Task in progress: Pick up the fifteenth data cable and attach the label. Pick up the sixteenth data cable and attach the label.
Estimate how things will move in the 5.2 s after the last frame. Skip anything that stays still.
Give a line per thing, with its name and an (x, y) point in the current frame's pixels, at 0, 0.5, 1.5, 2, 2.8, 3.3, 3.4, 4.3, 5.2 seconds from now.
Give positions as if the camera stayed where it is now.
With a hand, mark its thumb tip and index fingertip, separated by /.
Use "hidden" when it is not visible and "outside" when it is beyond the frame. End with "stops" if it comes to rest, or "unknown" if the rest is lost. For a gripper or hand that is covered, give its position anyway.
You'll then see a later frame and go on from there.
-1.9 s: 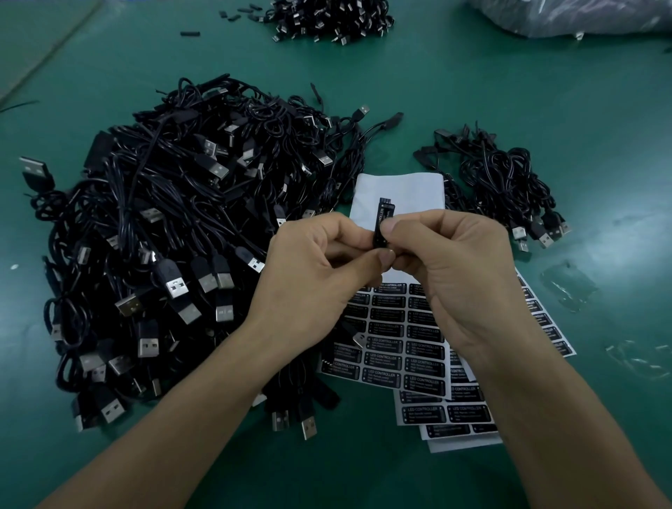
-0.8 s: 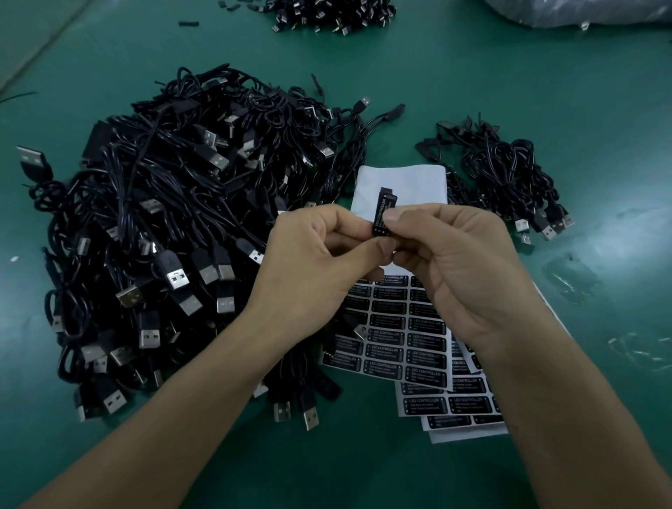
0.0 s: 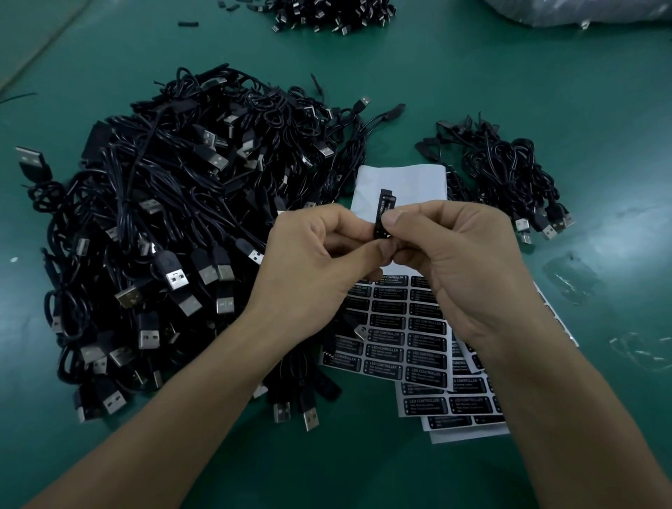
black USB data cable: (380, 229) (381, 228) (380, 223) (382, 228) (317, 247) (351, 248) (374, 261) (510, 156) hidden
small black label sticker: (386, 213) (387, 212) (385, 206) (390, 209) (322, 189) (275, 176) (276, 172) hidden hidden
left hand: (396, 246)/(385, 244) (392, 246)/(385, 244) (395, 242)/(382, 241) (393, 244)/(384, 244) (327, 166)/(335, 209) (268, 143)/(273, 162) (262, 135)/(272, 161) (241, 135)/(279, 158) (225, 145)/(258, 164)
right hand: (382, 218)/(385, 226) (382, 217)/(385, 225) (377, 212)/(394, 209) (384, 210)/(382, 219) (319, 269)/(333, 234) (351, 246)/(340, 266) (374, 243)/(369, 278) (501, 165)/(518, 137) (334, 181)/(320, 182)

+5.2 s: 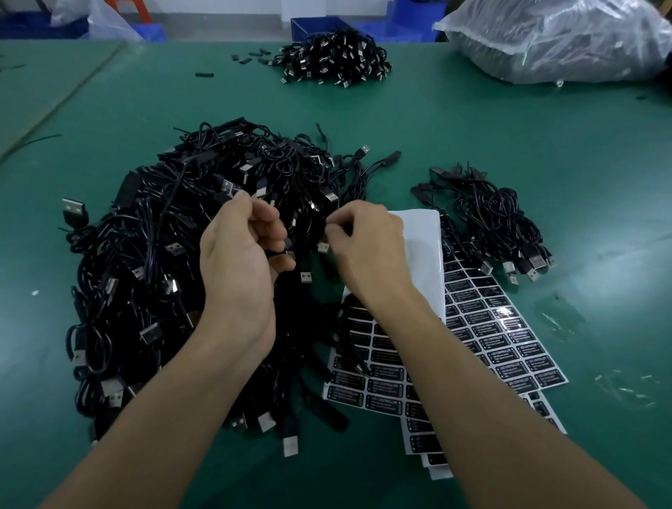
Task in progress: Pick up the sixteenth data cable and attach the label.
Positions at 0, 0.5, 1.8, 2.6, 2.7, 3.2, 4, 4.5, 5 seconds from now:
black USB data cable: hidden (319, 264) (350, 244) (342, 246) (343, 247) (342, 247) (320, 238) (305, 227) (307, 227)
small black label sticker: hidden hidden (388, 312) (391, 311) (392, 312) (387, 313) (360, 289) (361, 277) (361, 274)
half-used white label sheet: (418, 294) (418, 294) (394, 298) (397, 296) (399, 295) (395, 290) (392, 298) (392, 313) (392, 313)
left hand: (245, 197)/(274, 215) (259, 182)/(316, 207) (344, 255)/(357, 278) (377, 299)/(340, 285) (380, 299)/(340, 287) (377, 305)/(334, 289) (347, 275)/(316, 277) (344, 270)/(309, 262) (347, 247)/(320, 262)
right hand: (338, 223)/(325, 225) (340, 292)/(350, 268) (384, 289)/(398, 255) (394, 293)/(388, 280) (392, 294)/(385, 280) (378, 303)/(378, 286) (381, 295)/(395, 264) (365, 290)/(378, 272) (368, 283)/(366, 287)

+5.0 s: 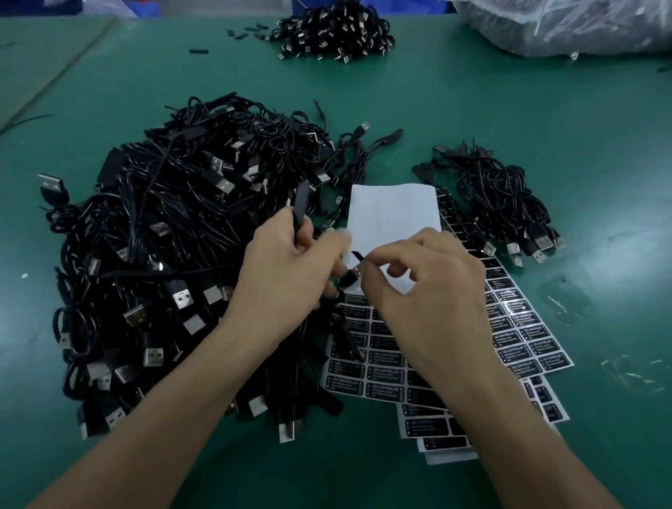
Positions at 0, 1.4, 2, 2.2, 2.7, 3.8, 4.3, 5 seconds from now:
black USB data cable: (300, 206) (374, 248) (373, 252) (373, 253) (373, 253) (373, 254) (373, 259) (377, 261)
small black label sticker: (358, 256) (380, 235) (378, 235) (378, 235) (378, 236) (378, 235) (377, 235) (385, 235)
left hand: (343, 228)/(314, 244) (382, 265)/(378, 263) (383, 264)/(374, 263) (383, 264)/(375, 263) (384, 265)/(374, 264) (389, 270)/(372, 267) (389, 272)/(373, 268) (386, 274)/(381, 272)
right hand: (365, 265)/(362, 270) (381, 236)/(386, 248) (381, 239)/(382, 245) (382, 240)/(382, 246) (381, 239)/(384, 246) (376, 241)/(376, 246) (370, 245)/(377, 248) (373, 245)/(374, 244)

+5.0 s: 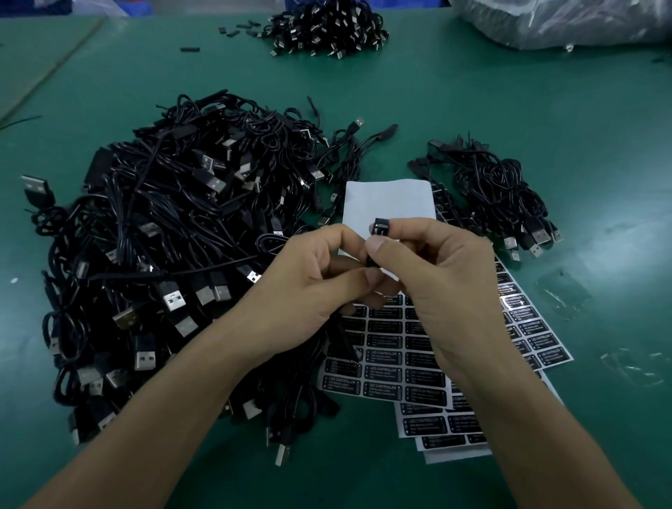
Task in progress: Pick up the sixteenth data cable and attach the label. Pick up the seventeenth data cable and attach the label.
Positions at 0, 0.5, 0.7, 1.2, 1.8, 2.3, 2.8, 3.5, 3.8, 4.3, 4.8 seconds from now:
black USB data cable: (372, 258) (368, 248) (365, 254) (305, 268) (497, 166) hidden hidden hidden hidden hidden hidden
black USB data cable: hidden hidden hidden hidden hidden hidden (320, 211) (356, 253) (297, 307) (310, 165) (355, 209)
small black label sticker: (379, 231) (374, 231) (369, 245) (277, 179) (493, 89) hidden hidden hidden hidden hidden hidden
small black label sticker: hidden hidden hidden hidden (422, 301) (422, 301) hidden hidden hidden (422, 298) (413, 291)
half-used white label sheet: (388, 296) (388, 296) (388, 296) (388, 296) (388, 296) (388, 296) (388, 296) (388, 296) (388, 296) (387, 287) (385, 279)
left hand: (381, 271)/(376, 269) (378, 262)/(364, 282) (375, 268)/(365, 272) (292, 181)/(291, 198) (248, 156)/(288, 187) (260, 186)/(266, 212) (252, 171)/(258, 211) (263, 135)/(303, 164) (250, 149)/(271, 195) (309, 183)/(336, 236) (367, 232)/(347, 273)
right hand: (368, 242)/(368, 240) (372, 233)/(369, 267) (387, 213)/(388, 275) (302, 340)/(300, 300) (503, 176)/(494, 151) (426, 179)/(438, 157) (337, 201)/(322, 192) (380, 285)/(366, 305) (347, 335)/(334, 338) (408, 249)/(418, 229) (427, 280)/(421, 203)

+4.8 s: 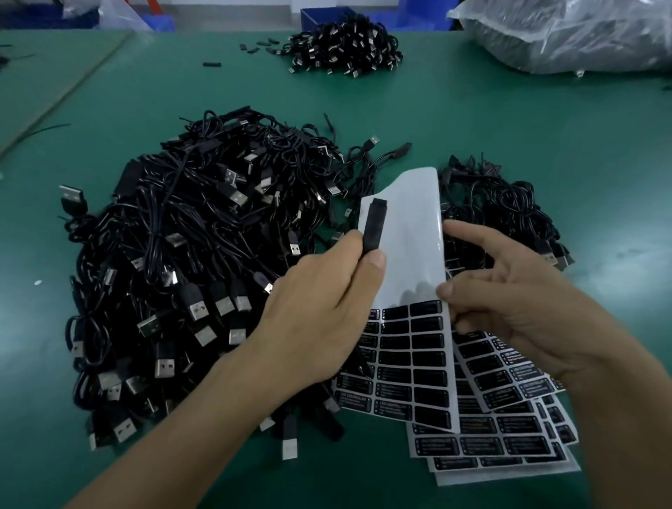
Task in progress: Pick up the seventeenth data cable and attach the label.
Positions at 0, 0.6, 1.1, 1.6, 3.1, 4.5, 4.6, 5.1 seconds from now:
black USB data cable: (374, 228) (361, 231) (355, 231) (312, 212) (386, 236) (387, 246) (387, 250) (390, 257)
small black label sticker: (425, 309) (403, 306) (390, 290) (377, 274) (407, 244) (414, 238) stops
left hand: (385, 251)/(363, 289) (415, 309)/(354, 286) (401, 300)/(347, 283) (354, 271)/(320, 260) (371, 255)/(394, 259) (362, 243)/(383, 268) (363, 246)/(384, 275) (379, 261)/(399, 284)
right hand: (442, 300)/(436, 223) (396, 290)/(419, 264) (392, 289)/(433, 278) (430, 281)/(442, 268) (417, 256)/(408, 250) (423, 250)/(417, 240) (422, 254)/(415, 242) (414, 257)/(417, 234)

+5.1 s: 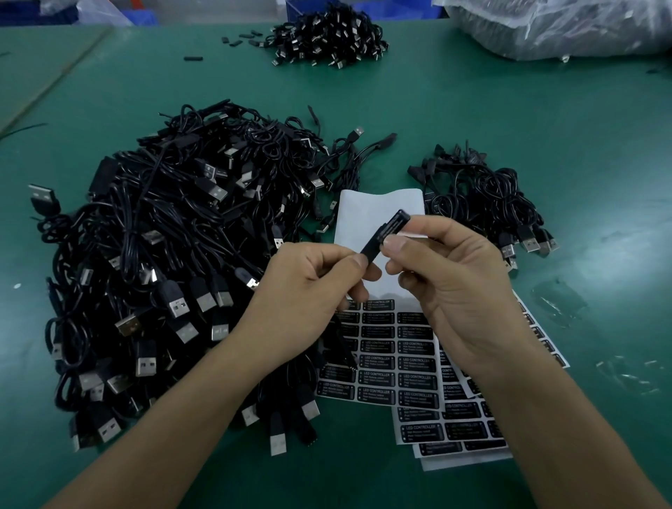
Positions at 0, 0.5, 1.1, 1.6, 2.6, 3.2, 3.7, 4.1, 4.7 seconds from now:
small black label sticker: (392, 228) (391, 231) (387, 232) (380, 235) (380, 238) (381, 239) (383, 240) stops
left hand: (361, 252)/(382, 274) (351, 246)/(373, 267) (353, 245)/(377, 266) (362, 245)/(381, 266) (364, 258)/(386, 269) (366, 261)/(386, 269) (367, 262)/(387, 269) (368, 264)/(389, 269) (371, 268)/(388, 272)
right hand: (392, 246)/(396, 223) (388, 245)/(393, 238) (399, 238)/(387, 242) (393, 240)/(380, 247) (388, 239)/(383, 250) (388, 238)/(385, 248) (388, 238)/(386, 249) (388, 239)/(386, 250) (379, 242)/(392, 246)

